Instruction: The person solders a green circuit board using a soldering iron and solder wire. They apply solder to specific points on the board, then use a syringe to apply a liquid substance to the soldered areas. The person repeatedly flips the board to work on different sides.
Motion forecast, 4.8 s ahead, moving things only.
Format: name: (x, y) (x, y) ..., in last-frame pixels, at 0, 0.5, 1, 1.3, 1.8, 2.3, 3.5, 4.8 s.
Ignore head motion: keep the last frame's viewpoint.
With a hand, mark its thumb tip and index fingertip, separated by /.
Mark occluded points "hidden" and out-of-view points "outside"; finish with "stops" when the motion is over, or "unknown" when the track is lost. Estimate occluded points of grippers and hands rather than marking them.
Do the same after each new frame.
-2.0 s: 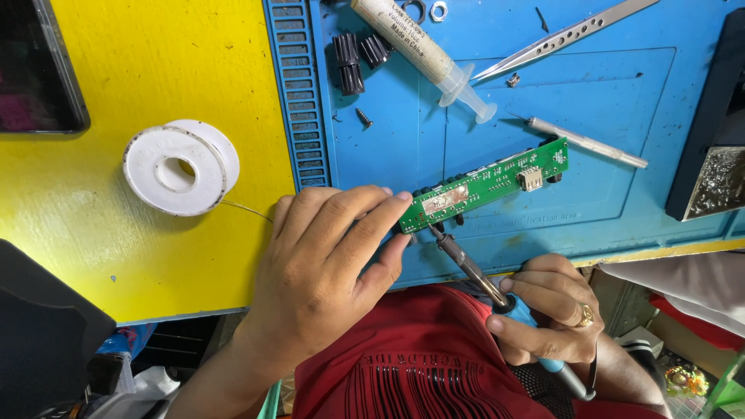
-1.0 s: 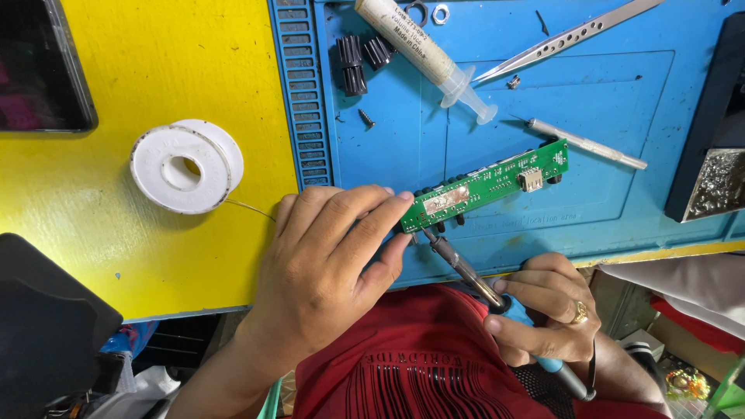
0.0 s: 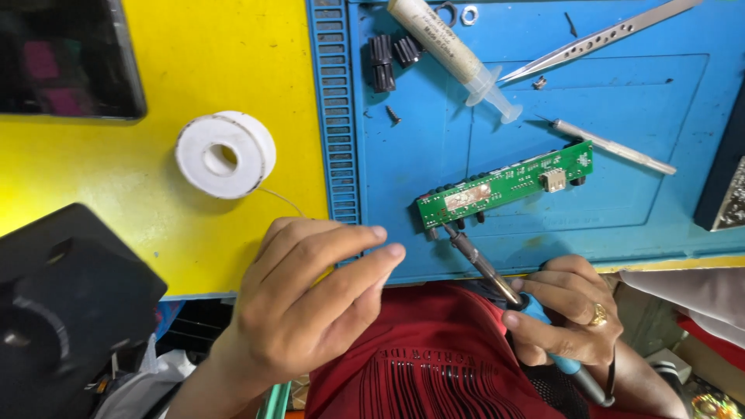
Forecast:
blue-handled soldering iron: (527, 308) (531, 312) (551, 311) (545, 310) (535, 307) stops
white solder wire spool: (225, 155) (229, 155) (260, 168) stops
left hand: (382, 260)/(395, 247) (334, 252)/(339, 250) (425, 242)/(431, 242) (431, 237)/(435, 236) (426, 229)/(431, 230) (426, 229)/(430, 231) (419, 240)/(431, 235) (419, 243)/(427, 242)
right hand: (520, 331)/(507, 318) (527, 330)/(509, 314) (548, 332)/(533, 318) (545, 328)/(527, 317) (535, 341)/(517, 316) (534, 348)/(514, 316) (533, 337)/(517, 318) (530, 338)/(514, 318)

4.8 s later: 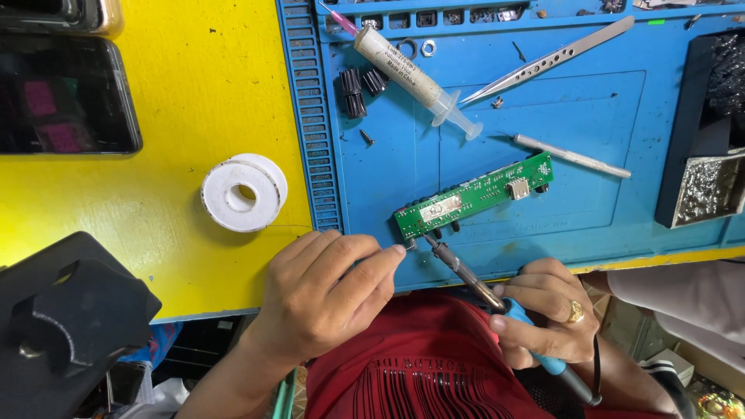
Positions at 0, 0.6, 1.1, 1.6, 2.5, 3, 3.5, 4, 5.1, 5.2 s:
green circuit board: (475, 196) (475, 196) (475, 196) (475, 196) (488, 272) (509, 284) (491, 279) (459, 259) (480, 248) (480, 248)
blue-handled soldering iron: (509, 311) (517, 311) (515, 309) (534, 312) (603, 260) (646, 288) (592, 350) (551, 293) (629, 302) (628, 303)
left hand: (394, 253)/(400, 253) (413, 241)/(419, 242) (408, 238)/(416, 241) (413, 255)/(400, 220) (454, 325)/(423, 301) (473, 335)/(461, 296) (447, 329)/(448, 320) (421, 300)/(419, 289) (442, 293)/(445, 275) (443, 291)/(446, 276)
right hand: (508, 339)/(492, 321) (519, 335)/(501, 318) (513, 325)/(497, 316) (537, 332)/(520, 315) (499, 285)/(567, 309) (516, 301)/(603, 331) (498, 311)/(540, 371) (471, 304)/(522, 318) (656, 308)/(635, 279) (648, 306)/(628, 279)

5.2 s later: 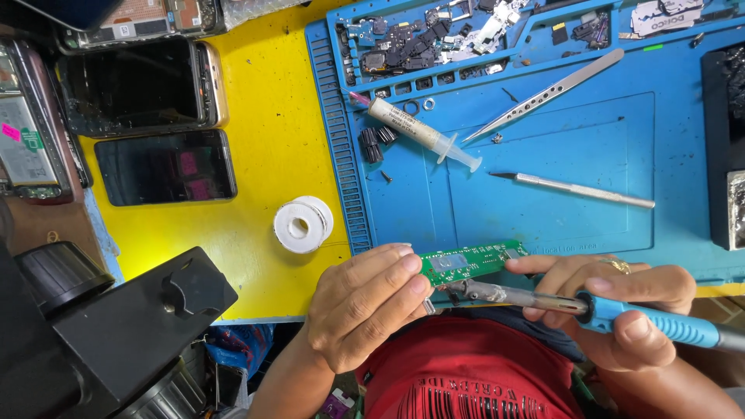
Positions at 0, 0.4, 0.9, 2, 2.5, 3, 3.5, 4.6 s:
blue-handled soldering iron: (598, 313) (594, 315) (592, 317) (591, 318) (590, 318) (587, 312) (584, 305) (593, 300)
left hand: (428, 297)/(420, 281) (429, 300)/(422, 286) (429, 298)/(421, 287) (428, 289)/(423, 283) (428, 289)/(422, 281) (428, 285)/(420, 273) stops
right hand: (621, 317)/(594, 290) (617, 317)/(590, 292) (615, 318)/(588, 293) (610, 319)/(589, 296) (609, 321)/(590, 297) (606, 313)/(589, 291) (605, 309)/(585, 284) (622, 306)/(594, 279)

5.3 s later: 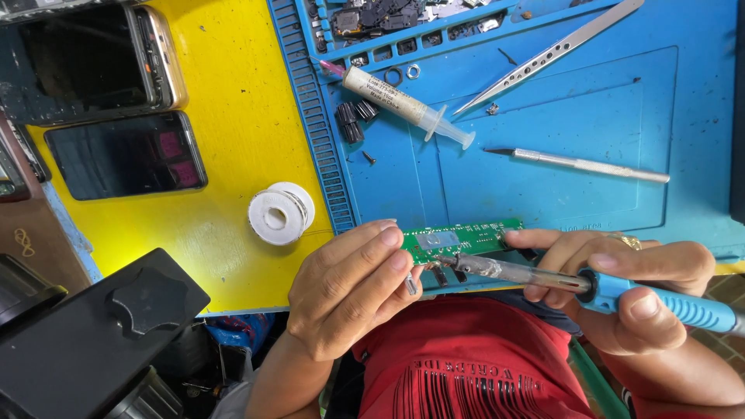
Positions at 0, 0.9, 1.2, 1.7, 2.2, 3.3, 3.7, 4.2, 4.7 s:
green circuit board: (459, 242) (463, 241) (461, 241) (462, 241) (461, 242) (461, 243) (463, 243) (462, 237) (477, 273)
blue-handled soldering iron: (602, 291) (603, 291) (601, 292) (598, 292) (601, 293) (599, 297) (610, 293) (594, 247) (640, 240)
left hand: (417, 269)/(401, 256) (418, 270)/(402, 258) (418, 271)/(402, 257) (417, 271)/(401, 257) (418, 272)/(402, 258) (418, 272)/(402, 258) (418, 271)/(403, 258) (413, 260)/(400, 248) (394, 285)/(378, 257)
right hand: (629, 294)/(599, 269) (627, 292)/(601, 266) (627, 294)/(598, 267) (623, 293)/(600, 266) (627, 294)/(600, 267) (620, 300)/(595, 273) (641, 302)/(610, 269) (623, 315)/(605, 254) (534, 274)/(627, 259)

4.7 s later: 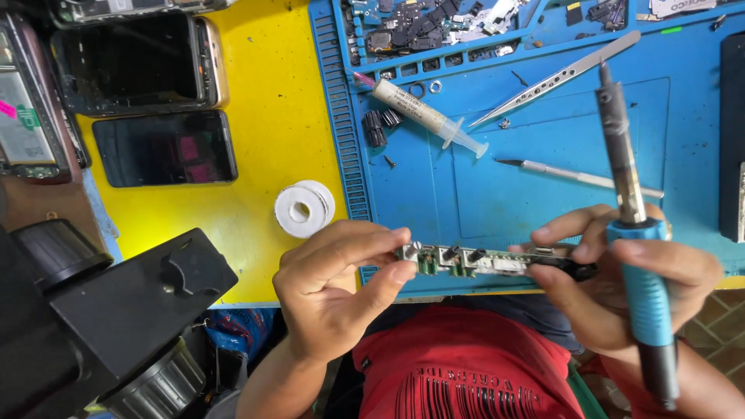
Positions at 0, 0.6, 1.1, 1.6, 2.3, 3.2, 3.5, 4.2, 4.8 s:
green circuit board: (489, 261) (508, 292) (511, 300) (516, 300) (496, 288) (488, 297) (486, 305) (475, 313) (456, 262)
blue-handled soldering iron: (637, 237) (692, 207) (699, 209) (702, 206) (662, 195) (659, 214) (665, 234) (683, 326) (583, 293)
left hand: (413, 266)/(401, 239) (383, 292)/(382, 264) (380, 290)/(377, 260) (382, 287)/(381, 259) (392, 304)/(384, 271) (414, 339)/(396, 304) (417, 350)/(399, 320) (406, 360)/(397, 345) (408, 296)/(400, 280)
right hand: (539, 271)/(625, 251) (615, 280)/(621, 249) (661, 305)/(694, 224) (714, 335)/(697, 213) (602, 250)/(669, 199) (577, 242)/(656, 222) (571, 262)/(656, 248) (577, 302)/(645, 341) (523, 303)/(539, 308)

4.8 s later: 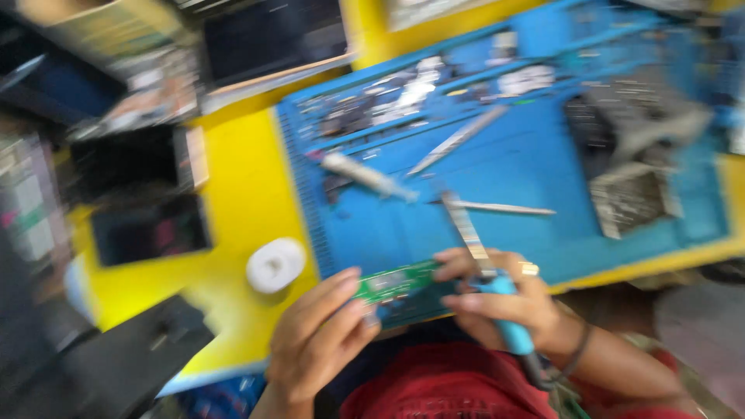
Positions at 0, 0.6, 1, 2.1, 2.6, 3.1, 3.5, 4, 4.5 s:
green circuit board: (402, 283) (407, 273) (399, 271) stops
blue-handled soldering iron: (495, 289) (520, 288) (498, 299) (497, 303) (496, 304) (496, 297) (496, 297) (496, 303) (497, 305)
left hand: (370, 321)/(361, 305) (357, 292)/(347, 286) (367, 299)/(356, 284) (367, 296)/(357, 282) stops
right hand: (458, 307)/(462, 304) (523, 302)/(498, 265) (514, 307)/(490, 283) (511, 305)/(484, 291) (511, 304)/(484, 292) (511, 294)/(484, 284) (511, 295)/(485, 284) (513, 304)/(486, 290) (513, 306)/(484, 292)

